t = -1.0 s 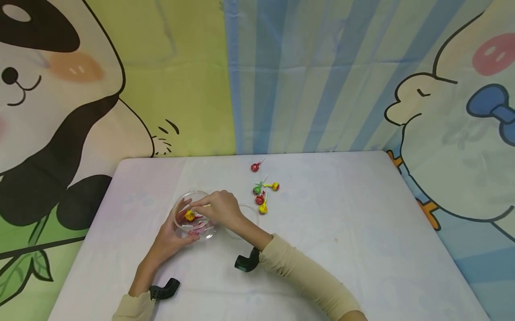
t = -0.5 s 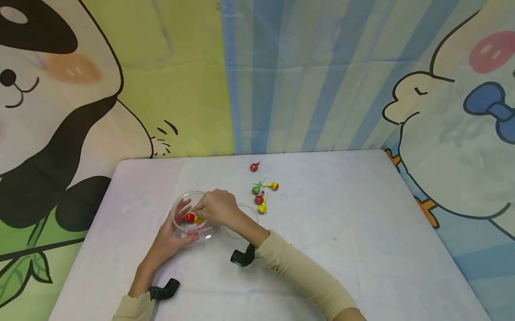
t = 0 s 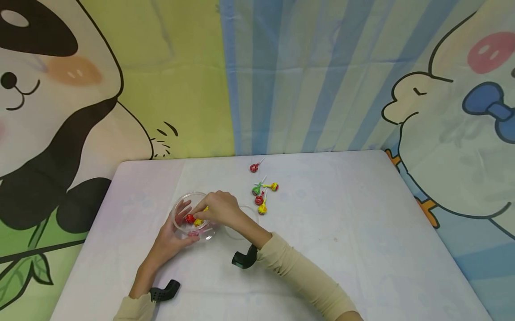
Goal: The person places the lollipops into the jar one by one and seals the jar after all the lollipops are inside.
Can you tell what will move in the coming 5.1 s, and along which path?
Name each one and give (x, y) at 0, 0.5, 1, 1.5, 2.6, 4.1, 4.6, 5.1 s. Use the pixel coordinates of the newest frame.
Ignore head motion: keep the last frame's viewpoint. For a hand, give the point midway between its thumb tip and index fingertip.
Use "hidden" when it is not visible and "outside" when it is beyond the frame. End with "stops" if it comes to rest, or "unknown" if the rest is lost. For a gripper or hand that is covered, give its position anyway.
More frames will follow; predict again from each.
green lollipop: (257, 190) (257, 190) (257, 190) (257, 190) (255, 192) (198, 210) (184, 222) (190, 230)
right hand: (190, 218) (190, 217) (226, 224) (260, 210) (267, 183) (212, 201) (192, 215) (192, 223)

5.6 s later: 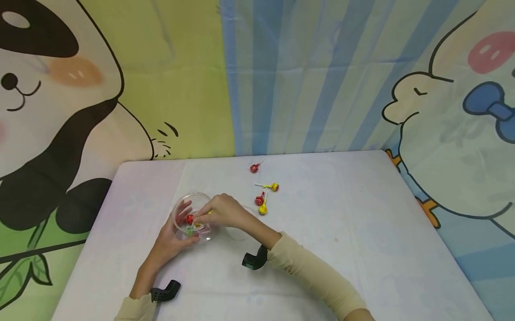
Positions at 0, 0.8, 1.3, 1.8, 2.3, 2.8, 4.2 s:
yellow lollipop: (263, 210) (263, 210) (263, 210) (263, 209) (263, 212) (274, 209) (193, 226)
right hand: (192, 222) (254, 225) (270, 199) (264, 193) (275, 210) (272, 200) (193, 222)

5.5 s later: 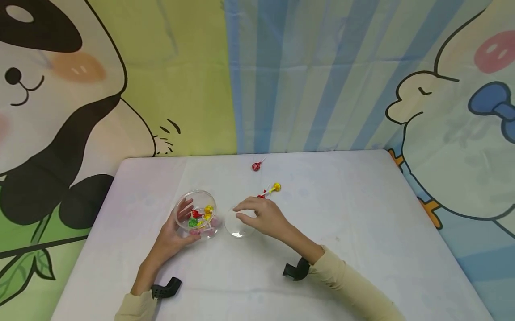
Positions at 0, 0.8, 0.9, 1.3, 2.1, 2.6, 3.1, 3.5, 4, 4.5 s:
yellow lollipop: (276, 187) hidden hidden hidden (277, 198) (265, 192) (212, 206) (189, 216) stops
right hand: (233, 216) (261, 195) (259, 195) (259, 197) (289, 198) (281, 190) (228, 198) (197, 210) (194, 213) (194, 216)

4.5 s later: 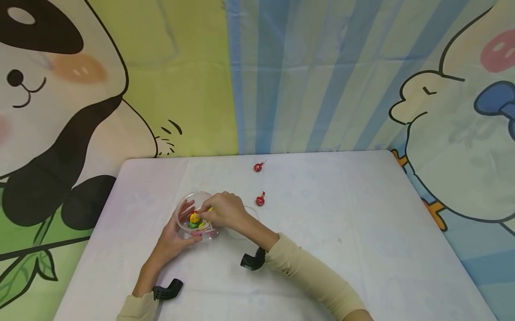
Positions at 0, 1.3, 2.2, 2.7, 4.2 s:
red lollipop: (260, 201) (260, 201) (259, 200) (261, 195) (233, 197)
right hand: (196, 217) (241, 207) (265, 196) (264, 191) (244, 191)

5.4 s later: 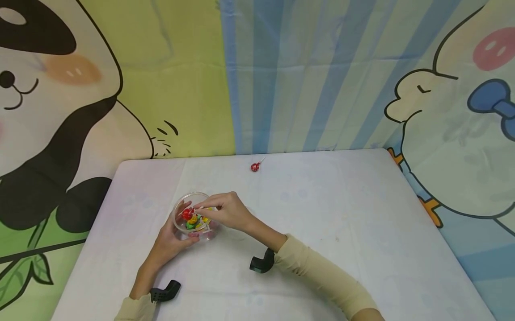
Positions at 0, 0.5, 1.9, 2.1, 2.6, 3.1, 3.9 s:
red lollipop: (188, 214) (190, 218) (188, 226) stops
red lollipop: (255, 167) (255, 167) (255, 167) (255, 167) (255, 167) (254, 166) (228, 188)
right hand: (194, 212) (192, 216) (212, 196) (232, 175) (260, 158) (263, 164) (244, 189)

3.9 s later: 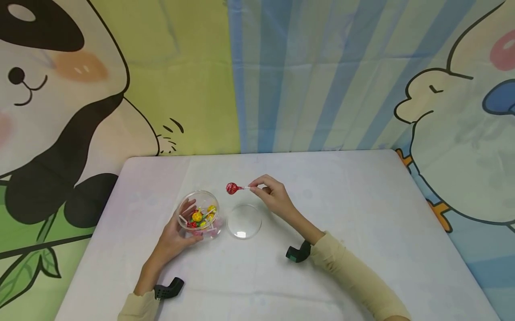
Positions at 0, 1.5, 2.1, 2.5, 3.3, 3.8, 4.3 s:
red lollipop: (233, 188) (199, 223) stops
clear round jar lid: (245, 221) (245, 221) (245, 221) (245, 221) (244, 222) (239, 210) (235, 195)
right hand: (249, 189) (196, 216) (198, 211) (237, 211) (244, 223) (238, 207) (237, 192)

